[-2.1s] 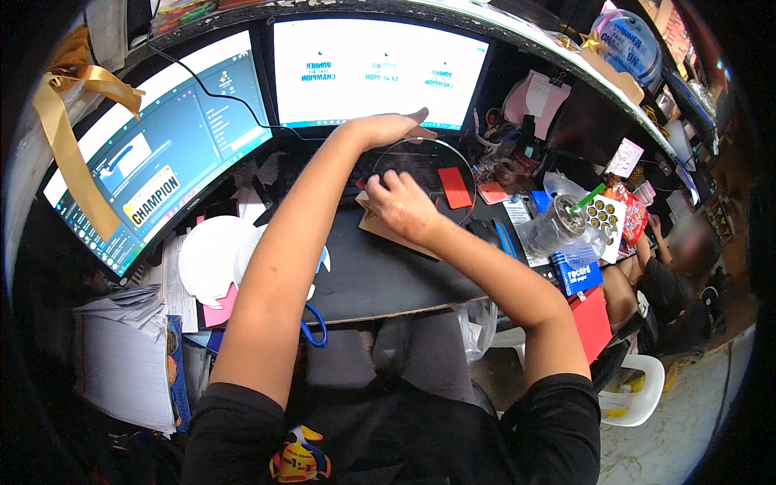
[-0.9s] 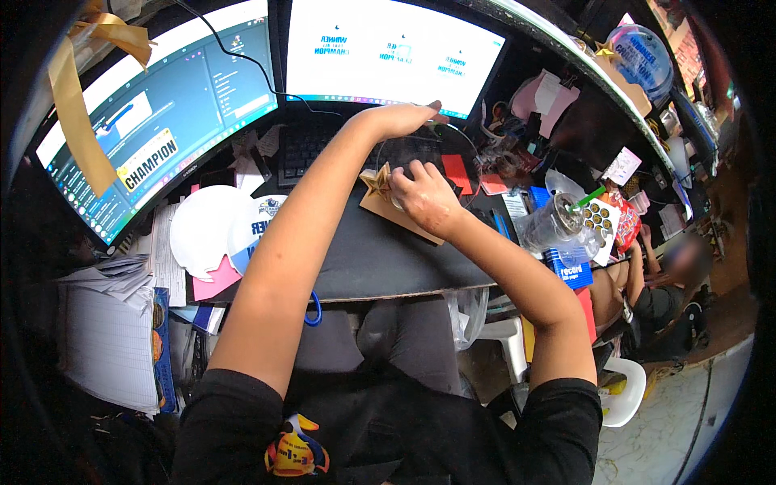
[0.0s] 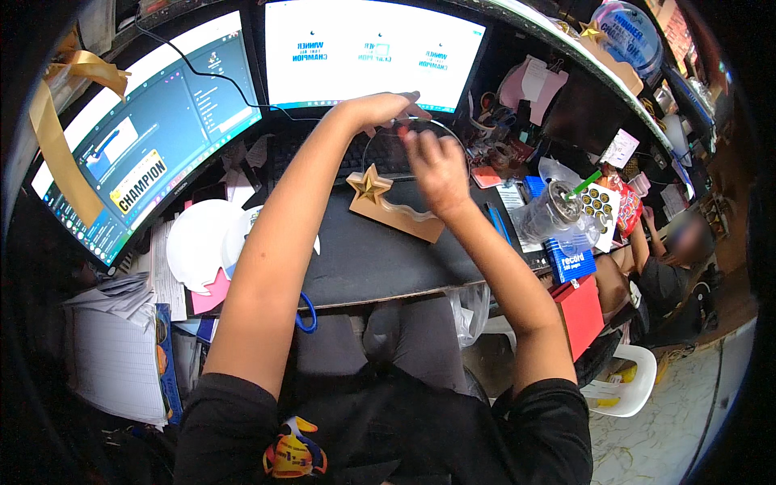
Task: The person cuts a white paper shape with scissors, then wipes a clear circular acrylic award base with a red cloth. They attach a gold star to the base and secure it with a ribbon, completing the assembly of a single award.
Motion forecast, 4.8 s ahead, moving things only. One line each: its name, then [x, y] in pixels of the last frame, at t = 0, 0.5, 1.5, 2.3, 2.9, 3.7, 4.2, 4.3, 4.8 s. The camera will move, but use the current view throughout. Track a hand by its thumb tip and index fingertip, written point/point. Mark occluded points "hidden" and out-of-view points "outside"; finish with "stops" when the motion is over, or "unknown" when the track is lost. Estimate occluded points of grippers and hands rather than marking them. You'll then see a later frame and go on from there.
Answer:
clear round award with wooden star base: [410, 181] [410, 181] [414, 179] [414, 177] [411, 183] [413, 205] [412, 202] stops
black and red cloth: [417, 133] [410, 188] [405, 209] [459, 192] [393, 215] [420, 248] [444, 174] [430, 181] [431, 188]
left hand: [421, 94]/[425, 113] [426, 103]/[429, 115] [419, 112]/[425, 116] [414, 113]/[423, 114] [400, 102]/[425, 122] [427, 127]/[429, 143] [417, 135]/[409, 128] [444, 189]/[399, 141] [411, 148]/[412, 128]
right hand: [420, 165]/[414, 140] [412, 200]/[402, 175] [410, 223]/[406, 209] [455, 207]/[446, 193] [405, 222]/[391, 197] [435, 261]/[429, 241] [430, 151]/[413, 137] [420, 164]/[406, 152] [434, 180]/[440, 165]

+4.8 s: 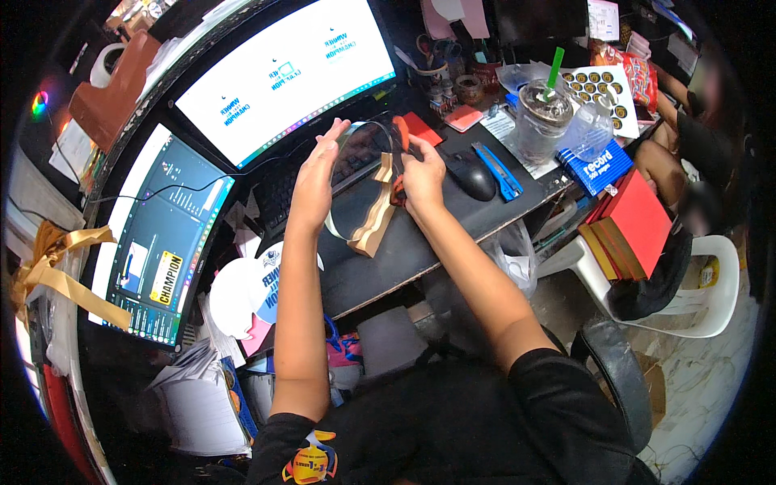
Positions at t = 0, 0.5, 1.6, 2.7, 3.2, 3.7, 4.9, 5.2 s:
black and red cloth: [401, 161] [391, 183] [406, 163] [395, 155] [403, 202] [399, 210] [382, 251] [360, 242]
left hand: [336, 145]/[338, 123] [325, 146]/[341, 124] [326, 145]/[338, 126] [326, 145]/[339, 124] stops
right hand: [399, 152]/[400, 135] [395, 190]/[384, 164] [408, 160]/[407, 141] [395, 151]/[390, 130] [415, 200]/[402, 185] [398, 196]/[391, 190] [386, 231]/[376, 212] [374, 226]/[367, 206]

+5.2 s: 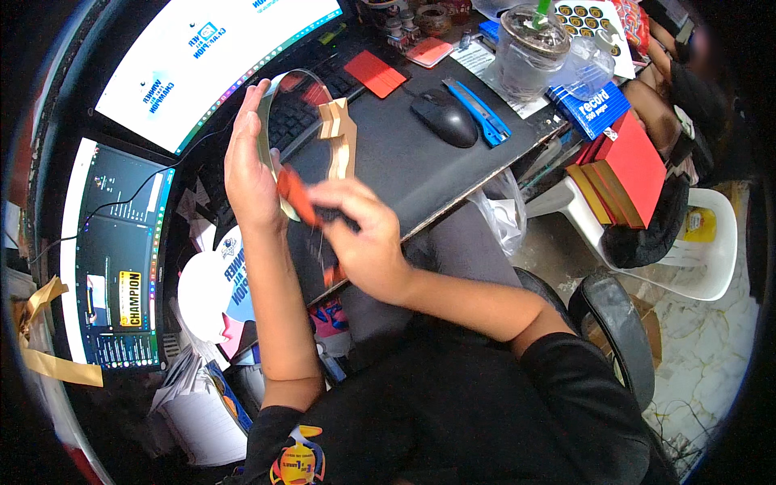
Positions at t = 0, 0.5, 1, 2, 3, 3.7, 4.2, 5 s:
clear round award with wooden star base: [308, 147] [309, 144] [310, 152] [307, 152] [306, 150] [308, 152] [313, 154] [320, 163]
black and red cloth: [316, 222] [303, 235] [327, 67] [286, 166] [297, 230] [334, 187] [371, 79] [321, 275]
left hand: [247, 116]/[263, 80] [244, 109]/[266, 79] [230, 117]/[268, 85] [244, 102]/[265, 76] [252, 100]/[276, 73] [255, 101]/[278, 73] [260, 102]/[281, 74] [276, 72]/[286, 90]
right hand: [331, 198]/[318, 176] [324, 202]/[294, 177] [307, 59]/[286, 51] [324, 158]/[287, 139] [322, 209]/[305, 212] [338, 167]/[338, 175] [369, 86]/[369, 65] [356, 266]/[330, 263]

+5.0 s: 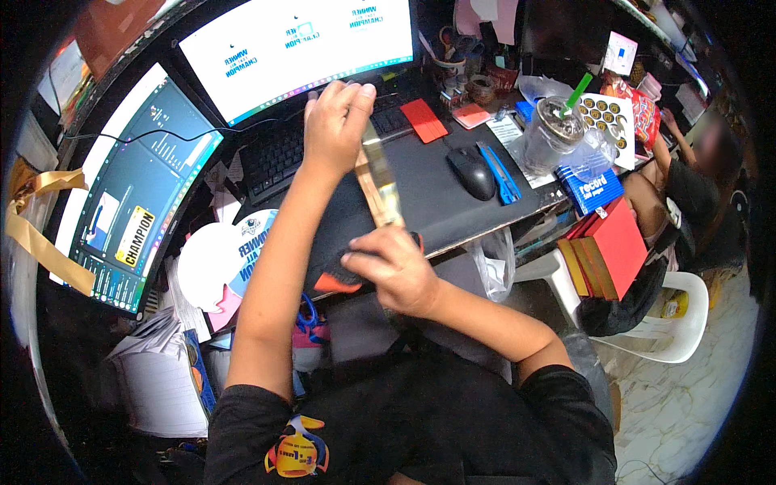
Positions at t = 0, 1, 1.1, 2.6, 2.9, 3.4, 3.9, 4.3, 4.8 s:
clear round award with wooden star base: [376, 176] [360, 160] [359, 161] [360, 160] [362, 157] [363, 153] [359, 153] [358, 153] [351, 164]
black and red cloth: [346, 269] [292, 190] [295, 169] [379, 118] [384, 189] [371, 191] [355, 184] [309, 185] [317, 124]
left hand: [371, 92]/[365, 108] [342, 65]/[376, 83] [342, 65]/[374, 82] [343, 68]/[374, 74] [344, 69]/[374, 74] [340, 73]/[370, 80] [340, 72]/[375, 80] [335, 78]/[376, 84] [327, 75]/[370, 90]
right hand: [376, 270]/[359, 260] [329, 181]/[308, 163] [332, 172]/[311, 154] [410, 124]/[394, 113] [400, 202]/[392, 191] [374, 199]/[350, 183] [368, 181]/[354, 170] [333, 193]/[312, 183] [344, 157]/[336, 144]

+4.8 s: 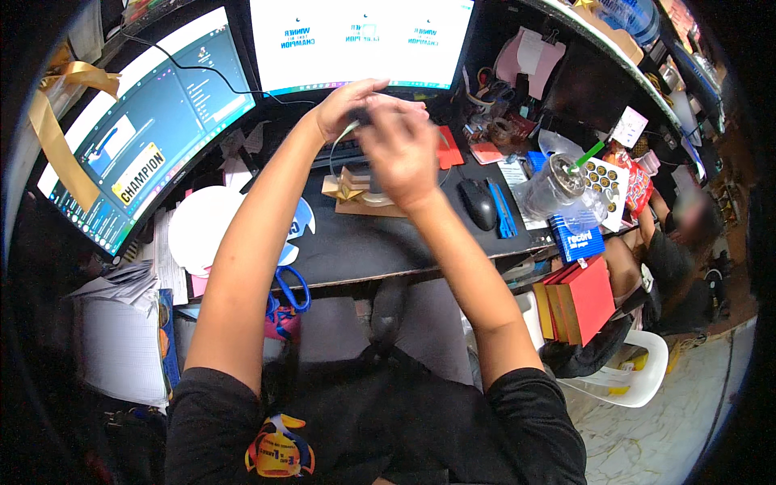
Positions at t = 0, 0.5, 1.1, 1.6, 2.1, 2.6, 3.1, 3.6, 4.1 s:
clear round award with wooden star base: [381, 166] [404, 182] [380, 182] [382, 178] [379, 181] [379, 181] [379, 181] [377, 182] [392, 249]
black and red cloth: [367, 120] [448, 194] [427, 190] [354, 208] [407, 122] [359, 254] [460, 187] [465, 192] [465, 192]
left hand: [385, 79]/[416, 105] [373, 124]/[385, 119] [394, 104]/[409, 116] [379, 108]/[402, 114] [327, 94]/[331, 61] [328, 135]/[330, 111] [356, 231]/[309, 196] [353, 244]/[325, 202] [362, 298]/[337, 262]
right hand: [374, 158]/[371, 144] [441, 184]/[428, 163] [428, 173]/[445, 150] [343, 218]/[326, 205] [411, 119]/[398, 109] [360, 262]/[347, 249] [445, 202]/[447, 182] [408, 188]/[415, 166] [440, 256]/[445, 252]

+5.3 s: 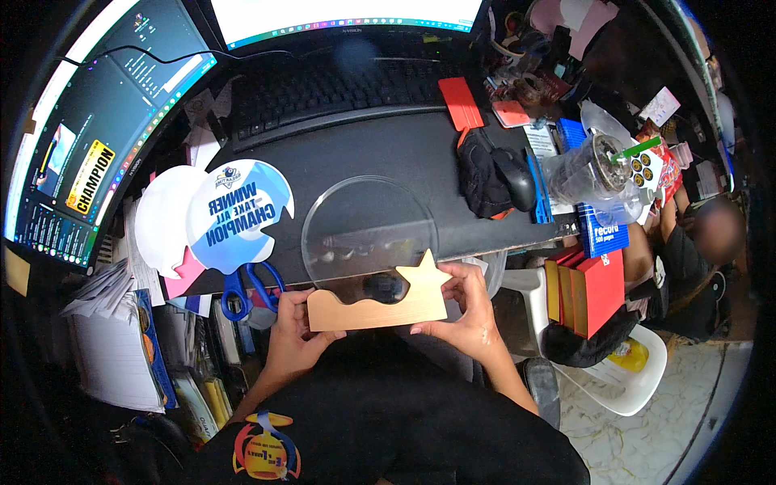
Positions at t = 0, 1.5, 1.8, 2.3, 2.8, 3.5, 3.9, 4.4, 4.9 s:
clear round award with wooden star base: [373, 258] [374, 217] stops
left hand: [341, 330]/[317, 294] outside/[592, 440] [582, 484]/[642, 437] outside [377, 401]/[421, 347] [503, 312]/[504, 303] stops
right hand: [413, 327]/[443, 263] [460, 204]/[471, 187] [456, 202]/[468, 187] [453, 203]/[465, 189] [449, 206]/[463, 194] [462, 206]/[470, 182] [449, 200]/[461, 177] stops

